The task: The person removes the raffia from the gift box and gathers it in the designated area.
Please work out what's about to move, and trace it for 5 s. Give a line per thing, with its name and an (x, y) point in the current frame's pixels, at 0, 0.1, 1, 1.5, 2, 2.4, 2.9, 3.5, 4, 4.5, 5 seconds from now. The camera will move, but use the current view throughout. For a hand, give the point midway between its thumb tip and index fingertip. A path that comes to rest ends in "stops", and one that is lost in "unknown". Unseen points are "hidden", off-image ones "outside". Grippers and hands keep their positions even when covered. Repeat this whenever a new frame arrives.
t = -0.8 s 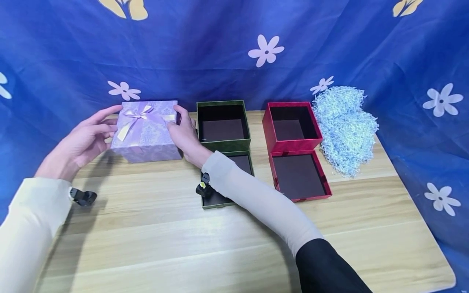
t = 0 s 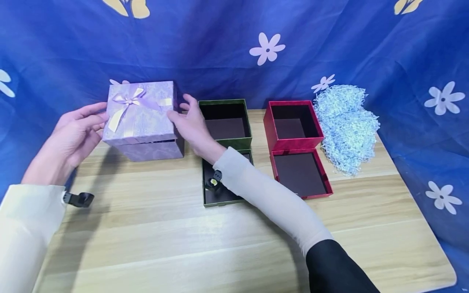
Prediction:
purple gift box lid with ribbon bow: (141, 112) (141, 112) (123, 126) (125, 160) (140, 178) (146, 182) (150, 184) stops
right hand: (161, 103) (161, 106) (158, 126) (162, 149) (158, 176) (160, 183) (163, 185) (153, 158) (136, 120) (122, 114) (124, 121)

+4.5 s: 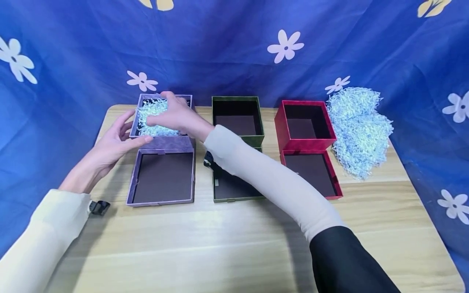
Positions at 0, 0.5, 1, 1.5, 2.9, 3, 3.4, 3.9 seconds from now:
bunch of light blue raffia: (158, 118) (158, 118) (152, 118) (151, 118) (154, 91) (159, 87) (173, 83) hidden
right hand: (139, 106) (139, 113) (131, 116) (134, 117) (153, 76) (156, 74) (175, 69) unknown

